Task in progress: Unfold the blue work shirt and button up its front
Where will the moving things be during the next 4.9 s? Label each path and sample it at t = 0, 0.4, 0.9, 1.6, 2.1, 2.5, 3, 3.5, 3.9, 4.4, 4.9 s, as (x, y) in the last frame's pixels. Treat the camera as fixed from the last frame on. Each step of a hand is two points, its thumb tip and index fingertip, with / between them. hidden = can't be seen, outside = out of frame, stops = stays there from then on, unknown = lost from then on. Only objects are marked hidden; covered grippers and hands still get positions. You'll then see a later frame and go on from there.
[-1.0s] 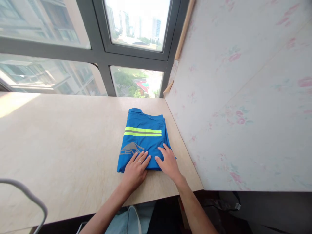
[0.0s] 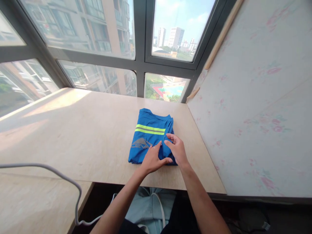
bright blue work shirt: (152, 136) (149, 135) (149, 135) (152, 137) (132, 136) (131, 142) (127, 141) (132, 149) (133, 152) (138, 131) (137, 128)
left hand: (171, 158)/(163, 143) (149, 142)/(150, 141) (147, 137)/(149, 137) (137, 133)/(136, 138) (72, 154)/(69, 159) (120, 143)/(121, 139) (148, 133)/(140, 131) (127, 176)/(130, 184) (128, 143)/(132, 143) (121, 142)/(120, 140) (136, 166)/(134, 176)
right hand: (165, 140)/(166, 135) (145, 143)/(142, 137) (158, 151)/(159, 145) (169, 145)/(168, 144) (180, 141)/(179, 142) (179, 143)/(176, 145) (162, 153)/(159, 150) (157, 124)/(158, 117) (144, 123)/(150, 116) (146, 82)/(147, 84) (148, 110)/(146, 105)

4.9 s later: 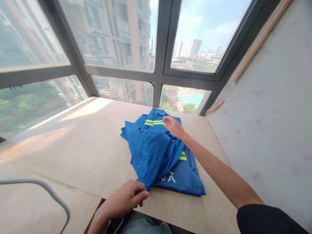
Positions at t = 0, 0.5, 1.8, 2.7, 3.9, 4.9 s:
left hand: (149, 192)/(145, 204) (145, 159)/(135, 151) (167, 173)/(169, 176) (160, 187)/(158, 180) (163, 178)/(163, 176) (161, 179)/(163, 179)
right hand: (164, 124)/(162, 118) (157, 189)/(155, 166) (162, 195)/(168, 167) (171, 168)/(172, 166) (170, 176)/(165, 176) (168, 177)/(164, 178)

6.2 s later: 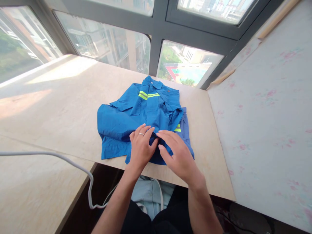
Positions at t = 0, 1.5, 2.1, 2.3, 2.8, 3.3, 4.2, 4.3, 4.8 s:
bright blue work shirt: (142, 119) (144, 120) (143, 125) stops
left hand: (155, 137)/(155, 129) (149, 134)/(151, 138) (141, 140)/(140, 147) (149, 135)/(146, 132) (151, 133)/(152, 132) (148, 133)/(152, 132) (148, 132)/(151, 134) stops
right hand: (163, 146)/(155, 135) (157, 138)/(151, 137) (175, 132)/(172, 134) (173, 137)/(170, 136) (154, 130)/(151, 129) (150, 133)/(151, 131) (154, 134)/(155, 135) stops

